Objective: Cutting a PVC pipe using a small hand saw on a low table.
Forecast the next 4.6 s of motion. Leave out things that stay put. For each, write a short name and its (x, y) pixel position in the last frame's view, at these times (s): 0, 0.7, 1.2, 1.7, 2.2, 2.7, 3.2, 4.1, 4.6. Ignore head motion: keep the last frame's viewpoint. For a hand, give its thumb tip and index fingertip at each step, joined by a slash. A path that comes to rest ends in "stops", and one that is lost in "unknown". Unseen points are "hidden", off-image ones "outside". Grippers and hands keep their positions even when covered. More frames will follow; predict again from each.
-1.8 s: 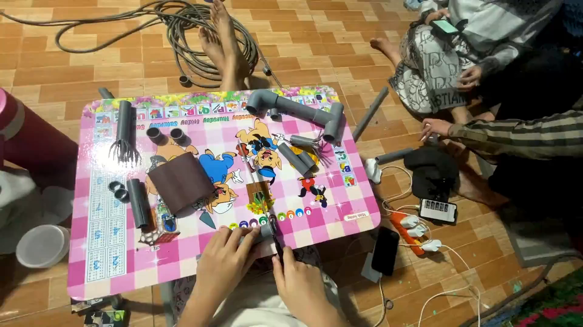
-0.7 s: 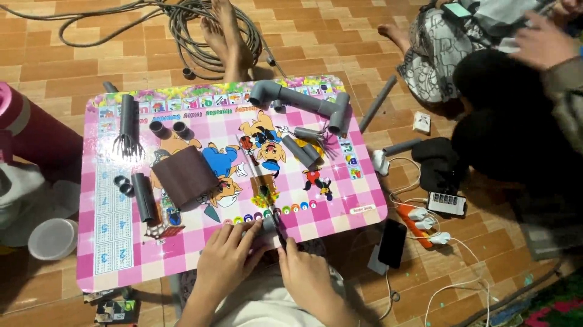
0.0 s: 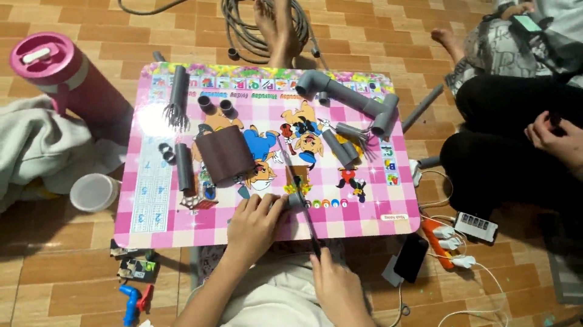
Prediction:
right hand: (311, 262)/(321, 262) (316, 263)/(326, 272) (307, 253)/(315, 251) (303, 249)/(313, 257) (305, 249)/(316, 259) (309, 247)/(319, 260) (311, 248)/(316, 250) (309, 246)/(314, 252) (303, 246)/(317, 258)

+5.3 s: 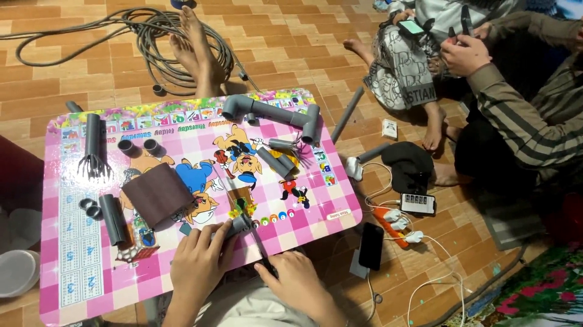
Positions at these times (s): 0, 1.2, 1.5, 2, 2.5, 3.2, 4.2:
left hand: (230, 238)/(227, 222) (232, 240)/(227, 222) (233, 238)/(227, 222) (230, 243)/(232, 223) (233, 242)/(228, 227) (241, 236)/(236, 224) (221, 229)/(219, 219)
right hand: (257, 266)/(275, 277) (257, 274)/(272, 279) (260, 269)/(273, 279) (258, 265)/(269, 265) (251, 263)/(264, 267) (265, 275)/(276, 275) (262, 276)/(269, 264)

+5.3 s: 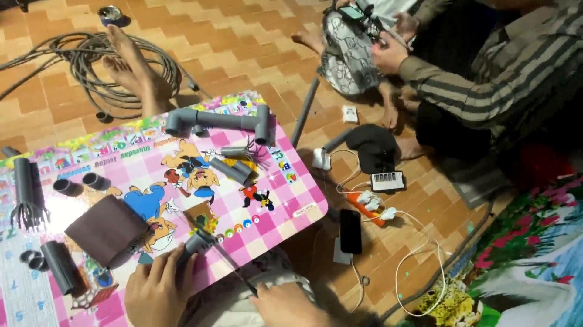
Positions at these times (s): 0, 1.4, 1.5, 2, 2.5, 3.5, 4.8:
small hand saw with black handle: (218, 249) (211, 245) (215, 246) (227, 255) (222, 248) (234, 261) (244, 258)
left hand: (196, 256)/(179, 246) (201, 260)/(187, 250) (202, 264)/(190, 255) (202, 265)/(190, 255) (202, 263)/(190, 254) (189, 255)/(176, 249) (189, 248)/(178, 239)
right hand: (250, 301)/(262, 299) (232, 290)/(250, 295) (227, 286)/(240, 291) (245, 300)/(263, 305) (229, 283)/(236, 280) (270, 311)/(276, 308) (271, 298)/(270, 289)

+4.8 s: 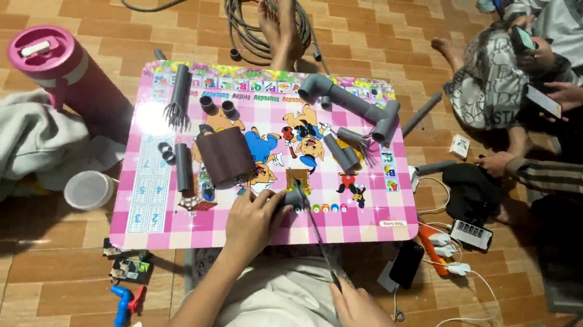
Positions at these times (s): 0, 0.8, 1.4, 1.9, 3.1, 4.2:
small hand saw with black handle: (318, 236) (308, 214) (304, 214) (305, 212) (303, 191) (305, 197)
short gray PVC pipe with fitting: (291, 199) (294, 202) (289, 203) (287, 201) (297, 210) (294, 201)
left hand: (290, 205)/(283, 191) (286, 212)/(288, 197) (278, 214)/(282, 197) (282, 211)/(279, 195) (292, 221)/(290, 205) (289, 215)/(287, 195)
right hand: (331, 287)/(329, 276) (320, 277)/(320, 282) (315, 270)/(317, 288) (326, 270)/(331, 261) (317, 249)/(319, 252) (315, 260)/(323, 258)

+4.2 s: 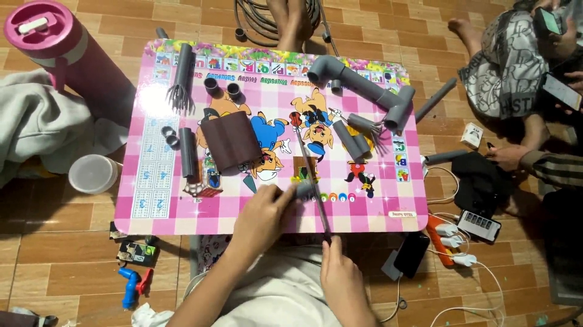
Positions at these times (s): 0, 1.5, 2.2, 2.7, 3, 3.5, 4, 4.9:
small hand saw with black handle: (313, 185) (311, 187) (309, 177) (312, 174) (308, 163) (306, 158) (308, 189) (305, 191)
short gray PVC pipe with fitting: (302, 190) (302, 188) (305, 192) (307, 191) (308, 196) (308, 193) (298, 176) (297, 181)
left hand: (297, 203)/(295, 183) (293, 199)/(297, 181) (283, 204)/(298, 186) (282, 203)/(302, 187) (282, 208)/(302, 189) (282, 204)/(302, 187) (293, 189)/(291, 170) (292, 193)/(288, 173)
right hand: (322, 249)/(330, 248) (326, 249)/(334, 243) (320, 235)/(326, 236) (321, 232)/(326, 233) (317, 223)/(324, 214) (316, 216)/(324, 203) (321, 248)/(329, 241) (317, 250)/(324, 248)

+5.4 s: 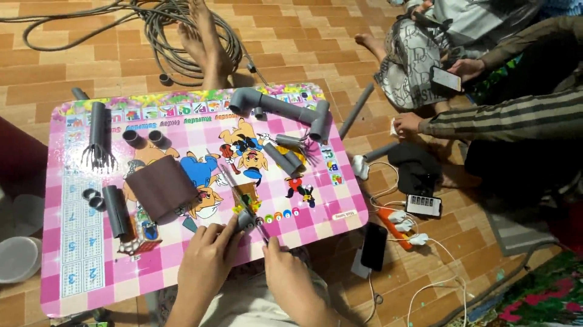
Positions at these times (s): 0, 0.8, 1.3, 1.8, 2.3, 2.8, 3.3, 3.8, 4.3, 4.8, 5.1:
small hand saw with black handle: (245, 205) (243, 204) (240, 197) (241, 200) (234, 196) (237, 194) (239, 196) (239, 194) stops

